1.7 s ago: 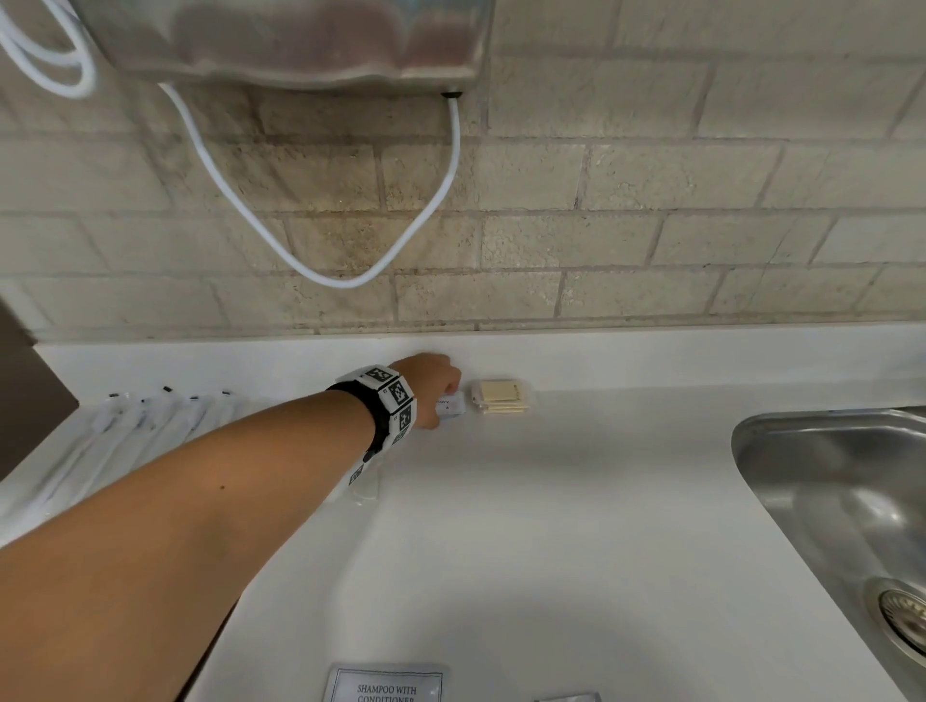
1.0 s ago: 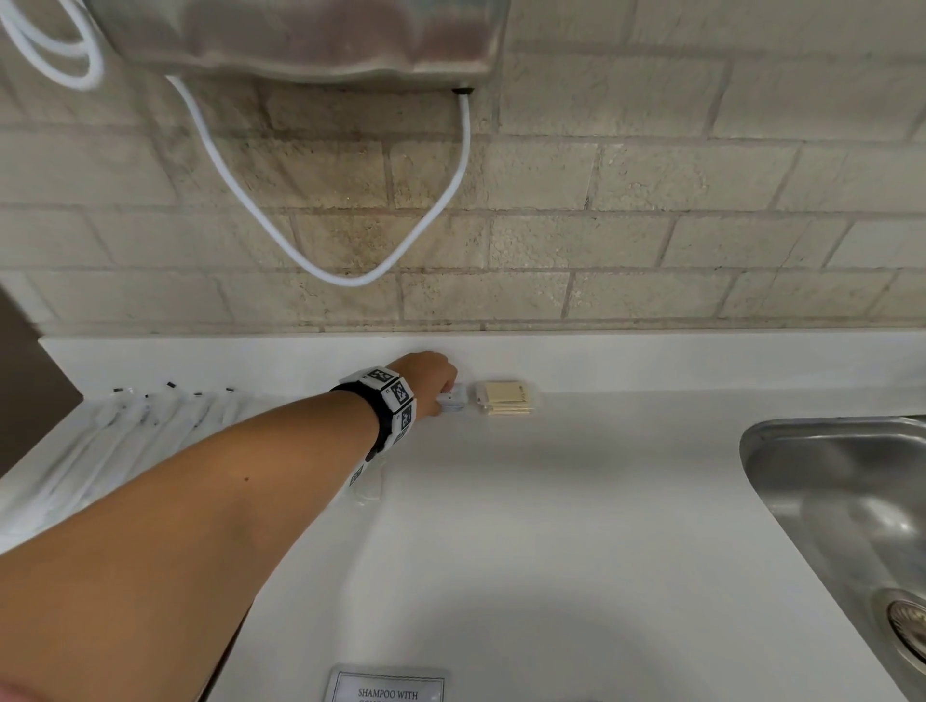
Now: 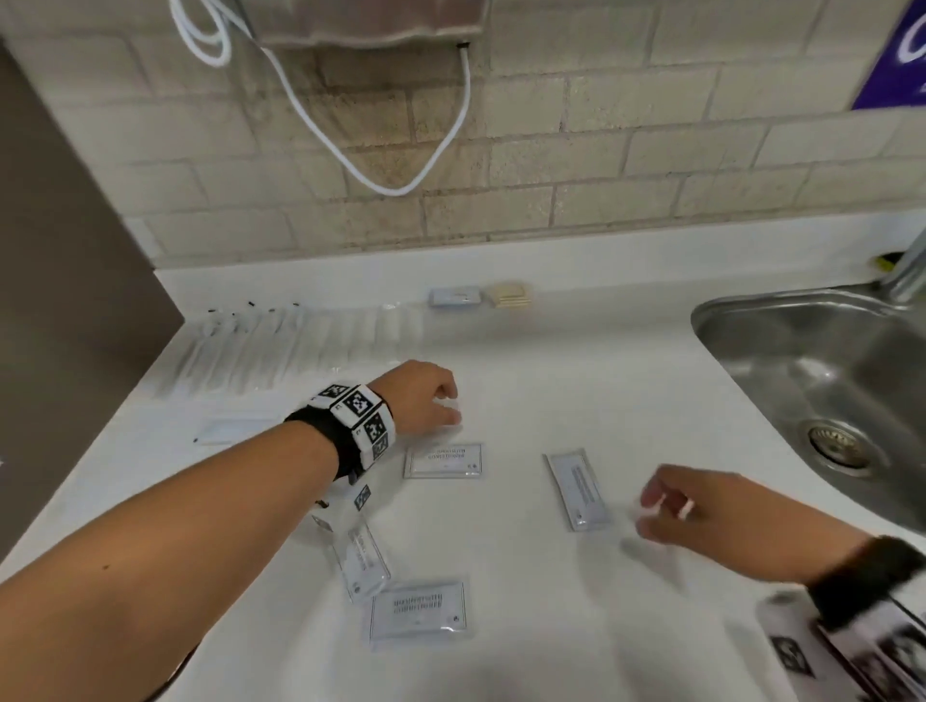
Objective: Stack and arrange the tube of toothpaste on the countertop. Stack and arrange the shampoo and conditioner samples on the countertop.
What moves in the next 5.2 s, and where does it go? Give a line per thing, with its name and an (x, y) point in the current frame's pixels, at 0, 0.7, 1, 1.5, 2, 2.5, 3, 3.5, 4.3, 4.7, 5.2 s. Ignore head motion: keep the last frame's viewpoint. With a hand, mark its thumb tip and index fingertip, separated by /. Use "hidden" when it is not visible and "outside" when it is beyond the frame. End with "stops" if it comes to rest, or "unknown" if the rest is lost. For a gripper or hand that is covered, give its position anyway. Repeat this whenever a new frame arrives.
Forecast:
white shampoo and conditioner sachet: (443, 460) (458, 486) (453, 480) (472, 454) hidden hidden hidden hidden hidden hidden hidden
white shampoo and conditioner sachet: (576, 489) (560, 468) (515, 474) (479, 472) (410, 466) (335, 463) (272, 460) hidden hidden hidden hidden
white shampoo and conditioner sachet: (417, 611) (417, 611) (417, 611) (417, 611) (417, 611) (461, 565) (375, 564) hidden hidden hidden hidden
white shampoo and conditioner sachet: (360, 560) (360, 560) (360, 560) (360, 560) (360, 560) (360, 560) (341, 541) hidden hidden hidden hidden
white shampoo and conditioner sachet: (234, 431) (234, 431) (234, 431) (234, 431) (234, 431) (234, 431) (234, 431) (234, 431) (231, 431) (230, 425) (280, 422)

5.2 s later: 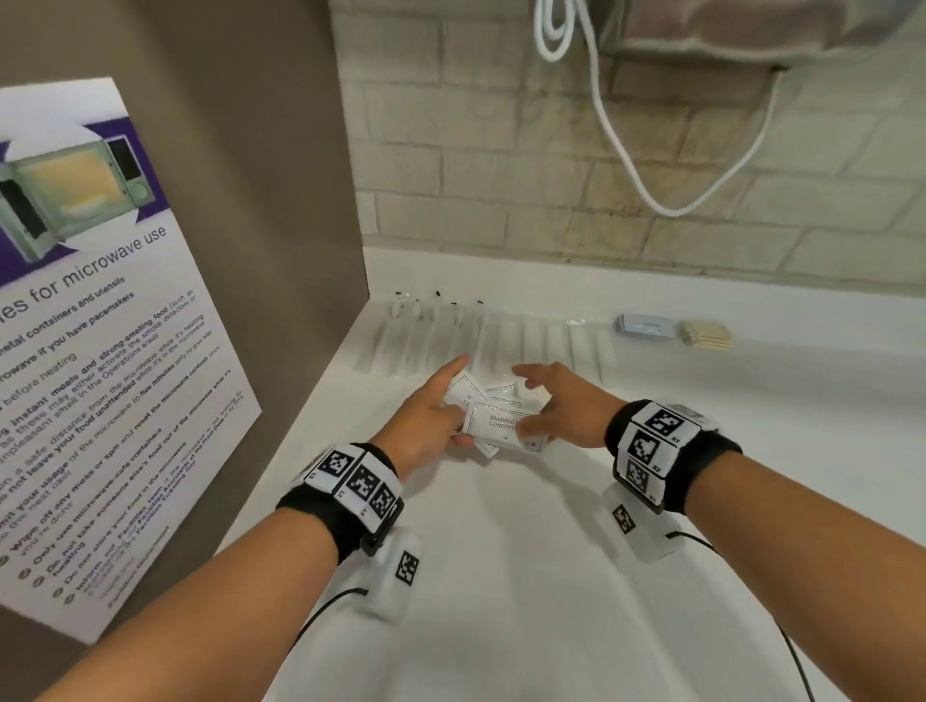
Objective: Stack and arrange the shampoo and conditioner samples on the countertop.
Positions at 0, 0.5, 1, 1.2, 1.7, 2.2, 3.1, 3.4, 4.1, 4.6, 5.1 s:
white shampoo and conditioner sachet: (503, 424) (659, 456) (608, 464) (605, 460) (603, 451) (602, 449) (680, 384) (694, 368) (681, 369) stops
left hand: (456, 417)/(473, 357) (665, 477)/(666, 409) (596, 472)/(608, 436) (594, 461)/(603, 450) (591, 459)/(608, 435) (595, 449)/(597, 428) (680, 380)/(641, 360) (700, 356)/(657, 345) (684, 353)/(662, 362) (681, 353)/(669, 352) (679, 357)/(673, 357)
right hand: (516, 427)/(511, 365) (686, 487)/(681, 467) (635, 477)/(635, 465) (635, 473)/(631, 452) (634, 463)/(616, 438) (641, 454)/(617, 426) (718, 396)/(716, 380) (723, 371)/(723, 371) (708, 370)/(714, 370) stops

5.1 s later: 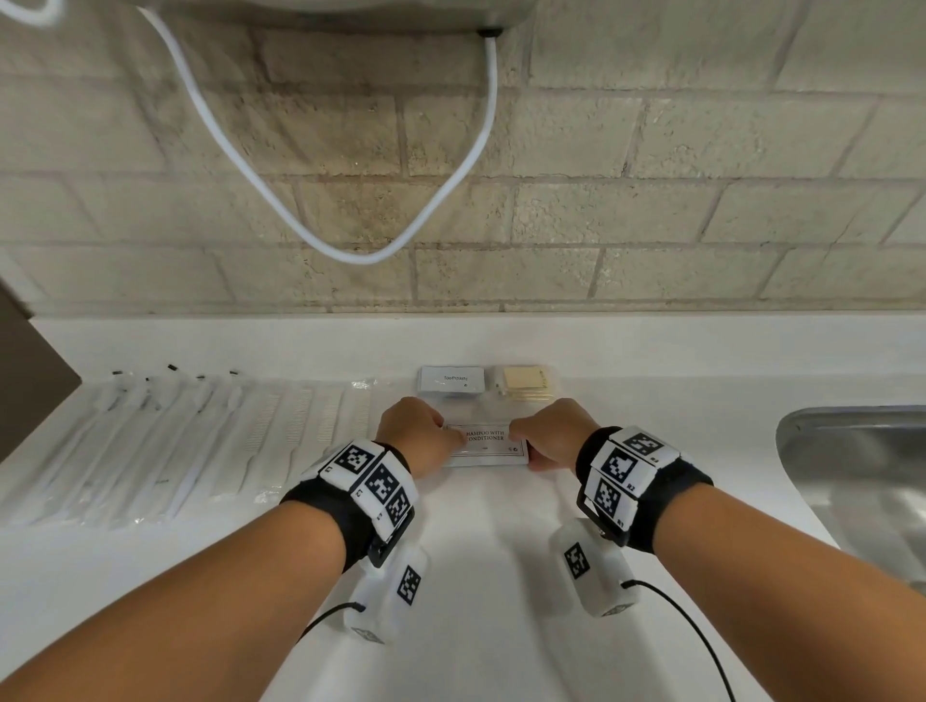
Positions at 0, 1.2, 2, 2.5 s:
left hand: (466, 433)/(450, 439) (430, 337)/(425, 360) (431, 340)/(423, 359) (425, 340)/(415, 363)
right hand: (512, 434)/(518, 440) (458, 334)/(478, 356) (459, 337)/(479, 360) (459, 357)/(479, 374)

